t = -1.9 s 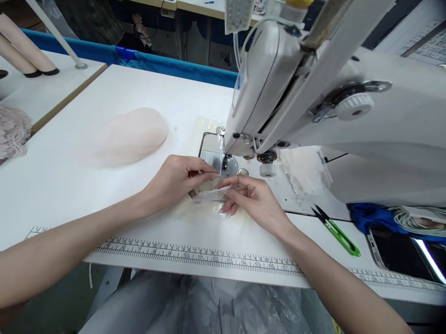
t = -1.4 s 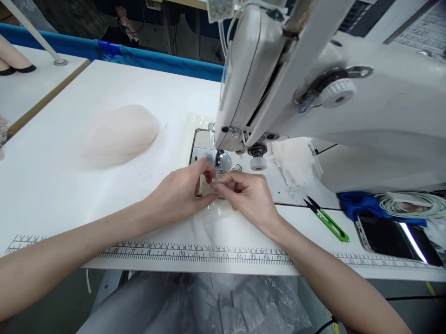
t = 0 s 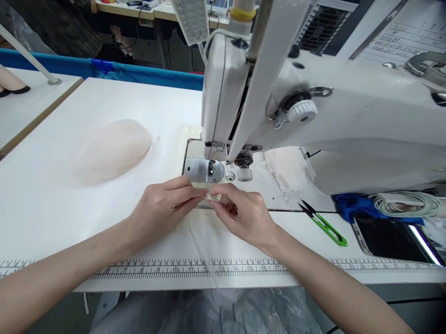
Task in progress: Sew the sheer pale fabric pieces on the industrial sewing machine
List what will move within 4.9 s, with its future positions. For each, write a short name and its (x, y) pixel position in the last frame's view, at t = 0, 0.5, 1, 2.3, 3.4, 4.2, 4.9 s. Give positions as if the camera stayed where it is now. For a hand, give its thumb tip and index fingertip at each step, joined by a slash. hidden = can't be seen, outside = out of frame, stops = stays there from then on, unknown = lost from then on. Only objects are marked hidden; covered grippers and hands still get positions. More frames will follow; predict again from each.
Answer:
sheer pale fabric piece: (206, 212) (206, 212) (204, 233) (211, 194) (214, 191) (221, 182) (212, 189)
left hand: (200, 194)/(207, 191) (203, 197)/(200, 201) (209, 217)/(204, 224) (205, 195)/(213, 185) (207, 191)/(213, 179) (211, 178)/(212, 184) (207, 204)/(213, 187)
right hand: (217, 199)/(211, 196) (219, 204)/(209, 199) (216, 213)/(215, 218) (217, 186)/(215, 177) (220, 182)/(217, 171) (220, 187)/(224, 185) (226, 193)/(217, 195)

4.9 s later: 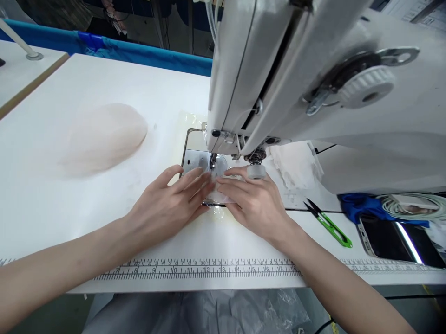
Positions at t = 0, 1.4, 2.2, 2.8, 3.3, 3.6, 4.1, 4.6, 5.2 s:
sheer pale fabric piece: (214, 186) (212, 179) (212, 173) (212, 178) (200, 177) (206, 169) stops
left hand: (208, 201)/(215, 183) (206, 193)/(216, 180) (209, 191)/(214, 174) (194, 174)/(192, 162) (191, 167)/(198, 159) (210, 189)/(214, 173) (211, 197)/(213, 173) (212, 197)/(214, 175) (208, 195)/(215, 175)
right hand: (230, 190)/(220, 191) (222, 187)/(216, 177) (221, 182)/(216, 171) (227, 177)/(231, 180) (237, 189)/(213, 185) (234, 190)/(214, 187) (237, 185)/(218, 177) (236, 185)/(217, 176) (234, 183)/(218, 177)

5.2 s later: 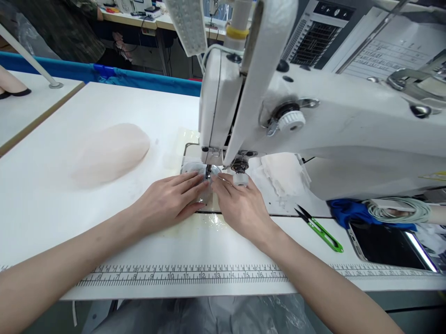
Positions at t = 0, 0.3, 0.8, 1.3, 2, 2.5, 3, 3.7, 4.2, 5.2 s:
sheer pale fabric piece: (203, 181) (200, 178) (202, 179) (202, 178) (201, 176) (199, 174) (201, 169) (181, 190) (84, 211) (86, 158)
left hand: (203, 202)/(209, 184) (198, 197)/(205, 194) (197, 207)/(210, 195) (198, 205)/(207, 194) (201, 202)/(206, 187) (198, 204)/(203, 191) (203, 198)/(204, 180) (175, 175)/(175, 188) (81, 172)/(102, 165) (73, 108)/(82, 110)
right hand: (227, 191)/(212, 186) (221, 188)/(211, 187) (224, 196)/(210, 191) (225, 196)/(211, 195) (229, 192)/(212, 189) (233, 192)/(212, 188) (229, 186)/(214, 182) (219, 195)/(200, 183) (112, 185)/(124, 188) (159, 178)/(152, 180)

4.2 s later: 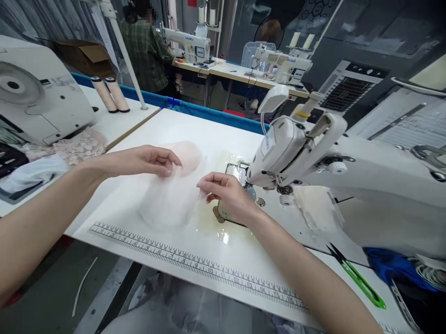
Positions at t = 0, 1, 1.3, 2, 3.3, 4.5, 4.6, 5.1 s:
sheer pale fabric piece: (173, 197) (165, 161) (185, 159) hidden hidden hidden hidden hidden
sheer pale fabric piece: hidden hidden hidden (313, 205) (250, 238) (233, 233) (234, 233) (242, 232)
left hand: (175, 170)/(182, 168) (172, 128)/(171, 130) unknown
right hand: (198, 183)/(201, 187) (214, 186)/(208, 186) (303, 229)/(288, 223) (336, 204)/(321, 197) (259, 213)/(256, 225) (247, 220)/(249, 222) (246, 221)/(249, 222) (253, 215)/(251, 218)

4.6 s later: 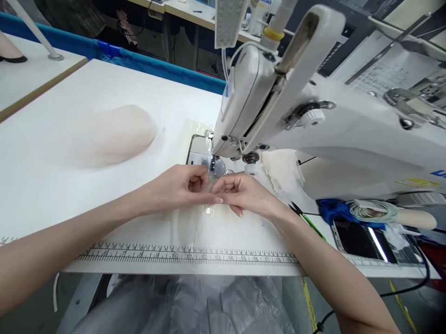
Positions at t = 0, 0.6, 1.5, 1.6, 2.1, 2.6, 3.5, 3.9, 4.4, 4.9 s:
sheer pale fabric piece: (195, 215) (208, 210) (210, 201) (210, 201) (208, 204) (204, 210) (214, 192) (212, 188) (213, 187) (215, 183)
left hand: (218, 196)/(200, 192) (207, 186)/(209, 190) (206, 185)/(209, 188) (206, 185)/(210, 188) (211, 187)/(207, 186) (205, 191)/(207, 197) (204, 189)/(215, 182) (205, 184)/(216, 176) (207, 184)/(217, 173) (209, 179)/(217, 172)
right hand: (210, 199)/(213, 199) (220, 191)/(217, 194) (220, 191)/(215, 185) (220, 191)/(215, 186) (219, 186)/(213, 187) (219, 199)/(217, 206) (224, 173)/(221, 174) (219, 182)/(217, 173) (219, 180)/(218, 172) (221, 177)/(220, 167)

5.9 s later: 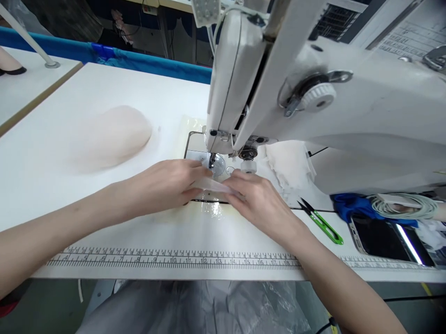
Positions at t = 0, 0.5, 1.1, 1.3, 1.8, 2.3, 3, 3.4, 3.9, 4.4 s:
sheer pale fabric piece: (213, 184) (214, 183) (211, 183) (211, 180) (213, 175) (215, 171) (214, 173) (212, 176) (212, 175) (211, 172)
left hand: (201, 185)/(208, 181) (209, 184)/(195, 196) (199, 197)/(214, 189) (201, 193)/(215, 184) (201, 177)/(212, 173) (203, 167)/(214, 168) (204, 167)/(210, 173) (205, 184)/(214, 179) (203, 184)/(215, 178) (202, 178)/(214, 173)
right hand: (225, 192)/(220, 188) (227, 184)/(218, 185) (224, 193)/(218, 195) (224, 189)/(217, 192) (225, 176)/(216, 172) (227, 167)/(218, 166) (221, 170)/(220, 172) (222, 182)/(219, 188) (222, 182)/(218, 185) (225, 178)/(216, 178)

